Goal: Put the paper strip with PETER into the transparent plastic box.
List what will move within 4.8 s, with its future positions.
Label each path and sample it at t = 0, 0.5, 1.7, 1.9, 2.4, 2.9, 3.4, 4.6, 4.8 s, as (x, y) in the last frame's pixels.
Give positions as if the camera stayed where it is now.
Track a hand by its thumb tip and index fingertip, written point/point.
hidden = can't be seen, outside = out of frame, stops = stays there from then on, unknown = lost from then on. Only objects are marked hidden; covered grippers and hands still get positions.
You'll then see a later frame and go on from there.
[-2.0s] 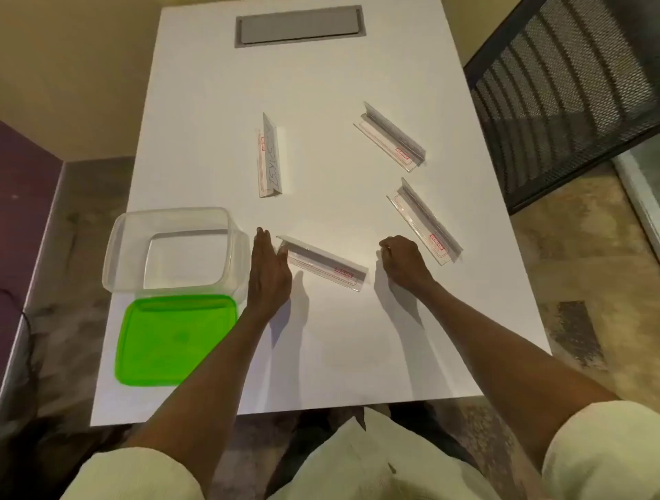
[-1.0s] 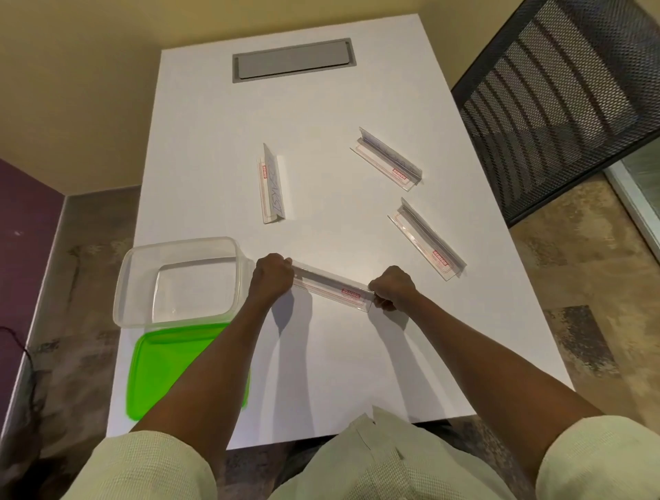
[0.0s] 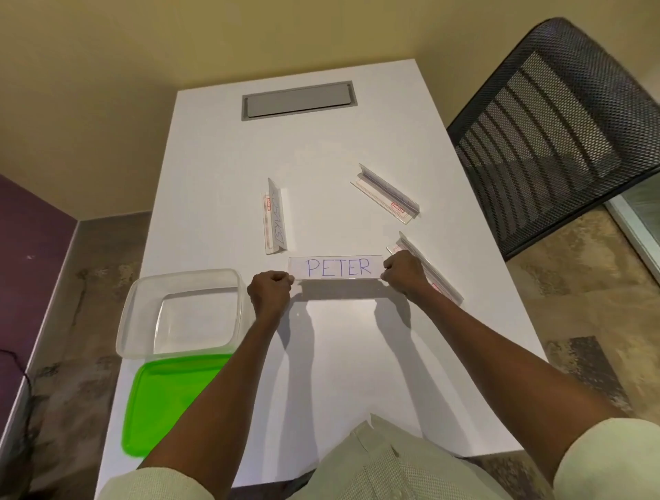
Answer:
PETER paper name strip: (337, 268) (337, 273) (338, 294) (338, 294) (337, 294) (338, 296) (328, 279) (176, 310) (164, 318)
left hand: (291, 279)/(291, 281) (296, 290)/(292, 289) (292, 312)/(284, 286) (296, 318)/(295, 287) (294, 314)/(298, 296) (294, 301)/(299, 294) (281, 279)/(286, 263) (110, 319)/(131, 295) (108, 330)/(122, 304)
right hand: (393, 278)/(395, 276) (391, 279)/(393, 282) (390, 295)/(392, 274) (386, 299)/(380, 270) (382, 304)/(376, 289) (381, 290)/(375, 286) (377, 268)/(365, 261) (226, 304)/(225, 293) (214, 314)/(214, 295)

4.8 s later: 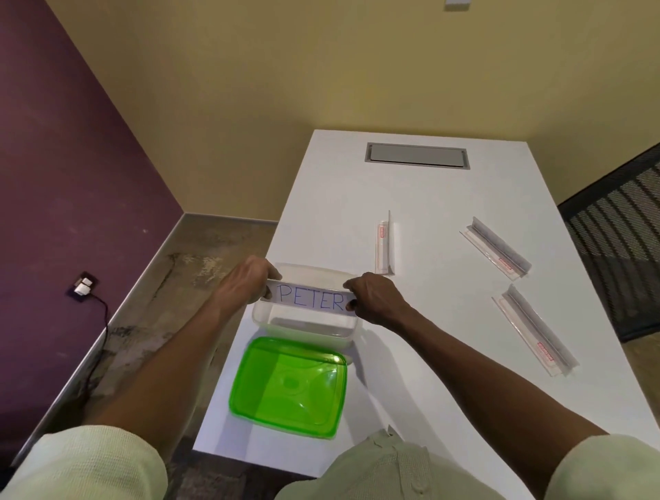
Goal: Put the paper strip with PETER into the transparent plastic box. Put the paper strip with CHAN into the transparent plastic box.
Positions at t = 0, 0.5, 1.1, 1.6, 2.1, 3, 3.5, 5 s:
PETER paper name strip: (309, 297) (308, 310) (309, 323) (307, 325) (303, 326) (311, 323) stops
left hand: (260, 294)/(273, 277) (270, 301)/(281, 290) (269, 304)/(280, 302) (272, 304)/(278, 310) (274, 318)/(280, 307) (328, 280)/(327, 287) (410, 293)/(401, 301) (521, 281)/(514, 277)
right hand: (351, 305)/(352, 290) (350, 308)/(350, 302) (342, 310)/(340, 311) (334, 311)/(334, 315) (330, 318)/(333, 313) (401, 293)/(421, 305) (494, 317)/(510, 329) (575, 351)/(588, 365)

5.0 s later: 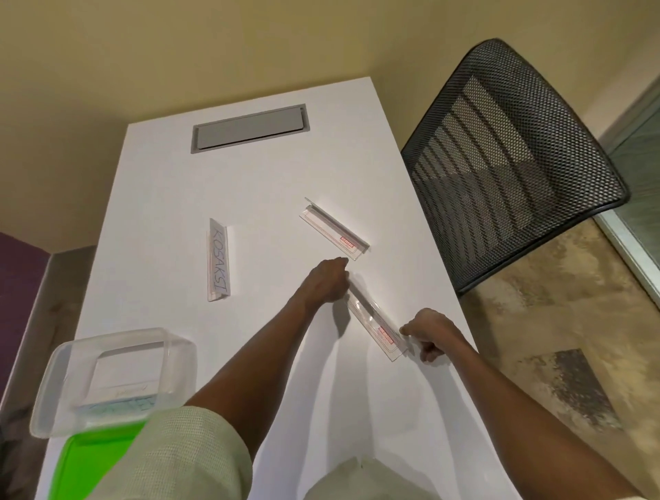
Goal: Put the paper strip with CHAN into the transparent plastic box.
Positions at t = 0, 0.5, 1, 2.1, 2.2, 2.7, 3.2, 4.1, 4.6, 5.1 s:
CHAN paper name strip: (373, 318) (376, 318) (372, 315) (324, 297) (324, 299) (321, 309) stops
left hand: (341, 274)/(340, 267) (347, 275)/(342, 274) (336, 272)/(334, 284) (272, 313)/(265, 302) (271, 316)/(263, 303) (273, 324)/(272, 320) (271, 337)/(281, 331) (273, 333)/(271, 316) (283, 329)/(287, 302) (283, 317)/(288, 304)
right hand: (404, 333)/(417, 344) (400, 328)/(412, 340) (401, 331)/(411, 339) (390, 305)/(385, 273) (388, 304)/(382, 272) (376, 293)/(370, 311) (379, 314)/(366, 294) (378, 317)/(373, 290) (373, 315)/(365, 297) (378, 320)/(369, 307)

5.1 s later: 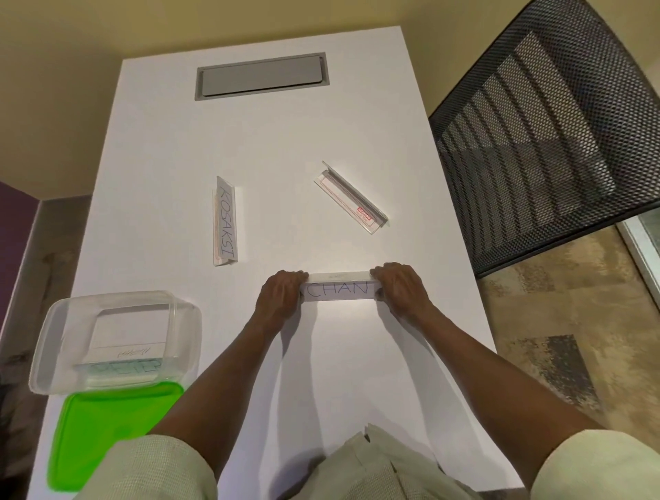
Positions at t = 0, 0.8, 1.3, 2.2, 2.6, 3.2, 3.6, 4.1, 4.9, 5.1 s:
CHAN paper name strip: (339, 287) (329, 286) (272, 292) (124, 320) (79, 334) (86, 331) (95, 333) (117, 329) (118, 333) (112, 335)
left hand: (295, 290)/(301, 276) (278, 286)/(286, 269) (209, 300)/(222, 273) (57, 335)/(72, 302) (35, 349)/(31, 311) (38, 341)/(47, 313) (38, 324)/(53, 331) (65, 321)/(80, 325) (75, 324)/(82, 329) (62, 323)/(75, 326)
right hand: (394, 300)/(386, 285) (379, 286)/(378, 280) (334, 291)/(326, 279) (175, 325)/(182, 309) (128, 339)/(141, 331) (135, 333)/(142, 322) (162, 331)/(148, 335) (139, 310)/(150, 316) (141, 313)/(149, 320) (137, 316)/(143, 322)

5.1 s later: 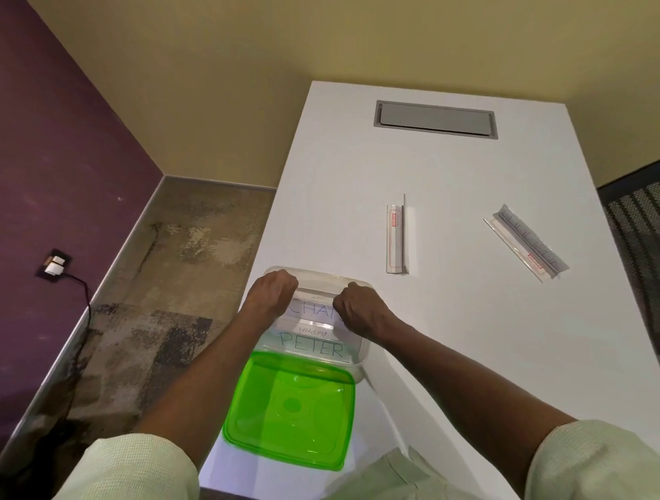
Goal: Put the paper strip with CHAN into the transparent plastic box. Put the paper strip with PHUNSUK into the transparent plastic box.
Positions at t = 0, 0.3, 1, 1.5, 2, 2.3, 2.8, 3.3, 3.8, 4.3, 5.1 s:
left hand: (276, 287)/(282, 293) (297, 294)/(293, 288) (375, 294)/(364, 300) (446, 289)/(436, 297) (472, 271)/(472, 276) (477, 254)/(466, 246) (481, 217)/(494, 219) (502, 203)/(507, 201) (509, 203)/(511, 211) (511, 206)/(524, 206) (485, 226)/(486, 218)
right hand: (349, 299)/(345, 306) (373, 307)/(371, 314) (466, 322)/(479, 330) (543, 317)/(556, 330) (574, 306)/(586, 317) (577, 294)/(586, 305) (590, 273)/(588, 281) (588, 262)/(591, 273) (579, 264)/(570, 275) (578, 263)/(568, 272) (586, 272)/(583, 276)

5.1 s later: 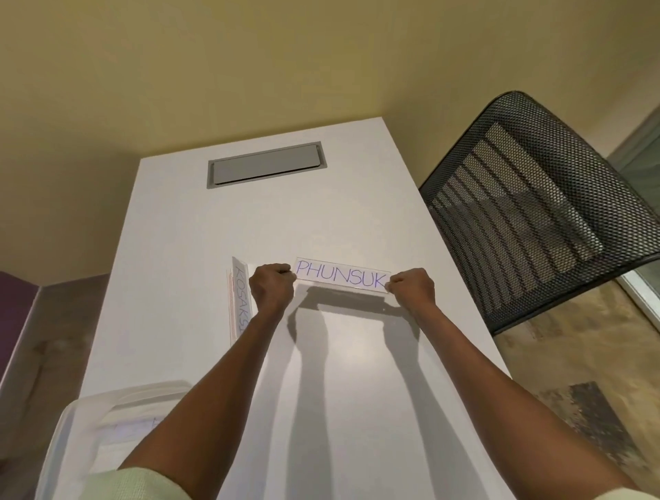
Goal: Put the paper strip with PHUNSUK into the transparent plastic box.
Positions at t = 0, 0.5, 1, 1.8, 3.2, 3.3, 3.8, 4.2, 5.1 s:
PHUNSUK paper name strip: (342, 274) (335, 295) (331, 312) (333, 323) (333, 323) (333, 322) (335, 323) (332, 321) (268, 344)
left hand: (292, 277)/(292, 267) (290, 312)/(283, 304) (281, 334)/(288, 331) (279, 350)/(294, 342) (287, 331)/(294, 317) (287, 325)/(295, 316) (287, 320)/(295, 313) (276, 323)/(286, 318) (191, 347)/(209, 327)
right hand: (393, 290)/(394, 293) (400, 305)/(398, 300) (395, 322)/(388, 323) (392, 332)/(384, 333) (385, 329)/(372, 310) (385, 325)/(373, 308) (389, 330)/(377, 313) (392, 333)/(379, 317) (334, 356)/(331, 354)

